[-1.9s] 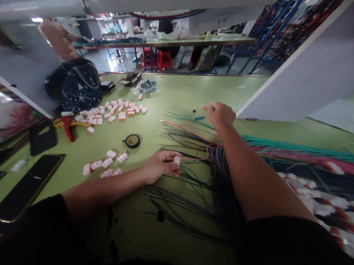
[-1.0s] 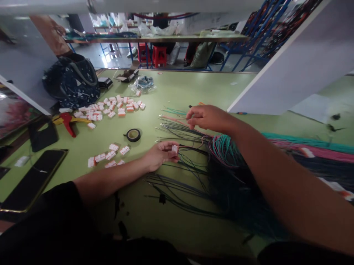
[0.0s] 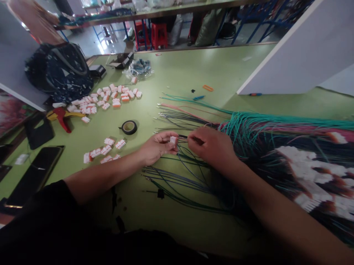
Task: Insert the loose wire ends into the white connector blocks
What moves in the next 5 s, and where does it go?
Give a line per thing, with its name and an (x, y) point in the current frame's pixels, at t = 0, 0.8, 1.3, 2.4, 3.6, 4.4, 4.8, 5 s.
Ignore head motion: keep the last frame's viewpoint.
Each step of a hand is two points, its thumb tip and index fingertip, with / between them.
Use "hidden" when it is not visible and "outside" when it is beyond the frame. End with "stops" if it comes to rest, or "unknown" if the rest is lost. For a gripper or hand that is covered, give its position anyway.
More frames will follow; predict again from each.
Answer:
white and orange connector block with wires: (173, 141) (175, 142) (176, 144) (201, 126) (297, 150) (284, 140) (284, 141) (282, 147)
teal wire: (187, 137) (184, 144) (182, 144) hidden hidden hidden hidden hidden
left hand: (179, 144)/(177, 137) (179, 146)/(179, 138) (181, 148)/(182, 138) (182, 146)/(183, 132) (256, 159)/(258, 147) (245, 151)/(249, 144) (245, 152)/(249, 146) (242, 155)/(245, 149)
right hand: (190, 137)/(188, 142) (188, 139)/(187, 146) (184, 140)/(184, 148) (201, 142)/(201, 142) (278, 144)/(291, 136) (137, 199)/(136, 181) (120, 188)/(123, 179) (137, 178)/(133, 170)

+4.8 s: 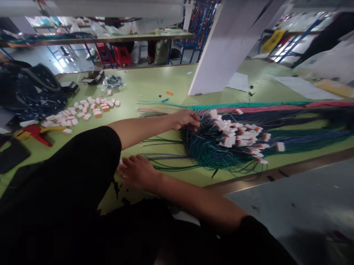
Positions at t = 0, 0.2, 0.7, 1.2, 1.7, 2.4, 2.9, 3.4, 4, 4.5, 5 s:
white and orange connector block with wires: (212, 113) (211, 116) (206, 120) (212, 116) (208, 112) (214, 114) (209, 112) (202, 113) (212, 111) (206, 120) (213, 110)
black tape roll: hidden hidden hidden hidden (212, 137) (207, 130) (204, 128) (192, 111) (197, 129) (191, 118) (188, 115)
left hand: (199, 125)/(199, 120) (198, 127)/(197, 122) (191, 127)/(193, 122) (196, 128)/(198, 123) (202, 124)/(197, 122) (201, 128)/(200, 123) (201, 122)/(200, 123) (203, 123)/(197, 118) (202, 124)/(200, 118) (199, 127)/(196, 120) (204, 122)/(196, 117)
right hand: (121, 174)/(122, 169) (134, 161)/(129, 158) (114, 165)/(107, 167) unknown

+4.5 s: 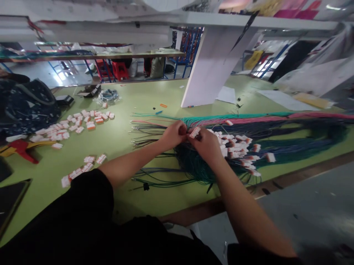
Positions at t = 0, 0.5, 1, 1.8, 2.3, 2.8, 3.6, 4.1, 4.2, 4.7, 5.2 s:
white and orange connector block with wires: (195, 132) (201, 123) (184, 127) (187, 146) (189, 129) (181, 124) (187, 126) (187, 118) (193, 118) (211, 131) (206, 129)
black tape roll: (182, 130) (180, 127) hidden hidden (175, 144) (185, 139) (181, 159) (178, 175) (179, 173) (172, 189) (171, 192)
left hand: (189, 139)/(185, 133) (192, 136)/(185, 130) (186, 137)/(184, 136) (182, 135)/(178, 139) (184, 136)/(179, 136) (184, 133)/(182, 137) (183, 133)/(180, 135) (183, 129)/(181, 132) (184, 130)/(184, 130) (192, 139)/(188, 140) (185, 136)/(188, 137)
right hand: (190, 135)/(190, 136) (190, 127)/(193, 132) (182, 130)/(187, 132) (178, 131)/(174, 129) (187, 149)/(179, 141) (187, 140)/(185, 136) (187, 136)/(186, 138) (172, 181)/(170, 184) (172, 184)/(167, 186) (166, 204)/(152, 188) (188, 164)/(183, 163)

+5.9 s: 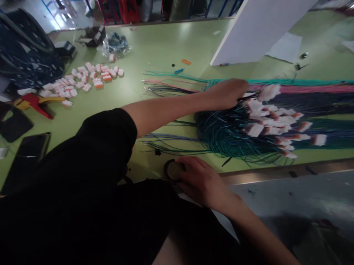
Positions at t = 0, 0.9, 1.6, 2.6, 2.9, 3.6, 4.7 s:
white and orange connector block with wires: (269, 93) (247, 99) stops
black tape roll: (173, 170) (161, 168) stops
white and orange connector block: (131, 145) (131, 145) (131, 145) (157, 128) (157, 128) hidden (154, 145)
dark green wire: hidden (183, 151) (179, 150) (166, 133) (165, 134) (165, 138) (166, 149)
right hand: (177, 177)/(174, 175) (189, 150)/(187, 157) (181, 147)/(178, 151) (169, 131)/(170, 140) (168, 132)/(170, 140) (163, 137)/(164, 145) (185, 126)/(182, 129)

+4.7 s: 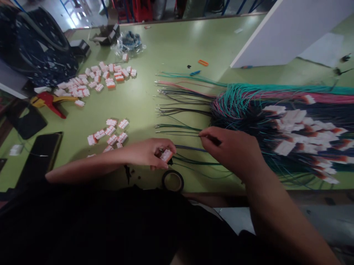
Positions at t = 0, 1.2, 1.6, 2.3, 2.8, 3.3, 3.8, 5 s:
white and orange connector block: (166, 155) (169, 138) (170, 139) (170, 140) (173, 155) (169, 173) (170, 163) (167, 137)
dark green wire: (180, 162) hidden hidden hidden (185, 161) (185, 170) (185, 180) hidden
thin dark wire: (199, 135) (182, 147) (181, 146) (179, 147) hidden hidden hidden hidden
dark green wire: hidden hidden hidden hidden (184, 130) (186, 132) (189, 128) (177, 143)
left hand: (168, 166)/(173, 156) (172, 141)/(176, 135) (173, 142)/(176, 135) (176, 144)/(176, 137) (177, 162)/(178, 154) (167, 183)/(176, 178) (172, 172)/(177, 164) (175, 142)/(172, 133)
right hand: (202, 137)/(198, 140) (186, 145)/(188, 153) (185, 144)/(183, 151) (182, 146)/(182, 153) (186, 141)/(183, 148) (191, 131)/(189, 131) (193, 129)/(191, 131) (179, 142)/(179, 149)

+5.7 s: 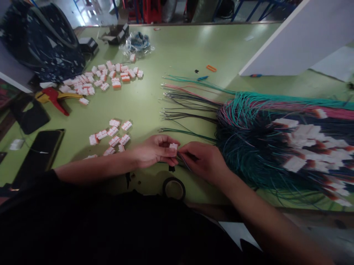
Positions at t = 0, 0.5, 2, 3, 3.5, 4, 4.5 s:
white and orange connector block: (174, 148) (174, 157) (171, 140) (170, 140) (172, 142) (174, 143) (174, 145)
black wire: (196, 117) (199, 116) (182, 134) (183, 141) (179, 145) (188, 144) (187, 145)
left hand: (180, 151)/(177, 145) (180, 164)/(178, 155) (175, 143)/(174, 135) (175, 144)/(175, 136) (177, 145)/(177, 138) (179, 147)/(180, 140) (179, 149)/(178, 142)
right hand: (181, 152)/(177, 158) (206, 115)/(204, 119) (184, 136)/(184, 139) (187, 143)/(187, 148) (180, 146)/(180, 151) (202, 115)/(198, 119) (208, 106)/(205, 106)

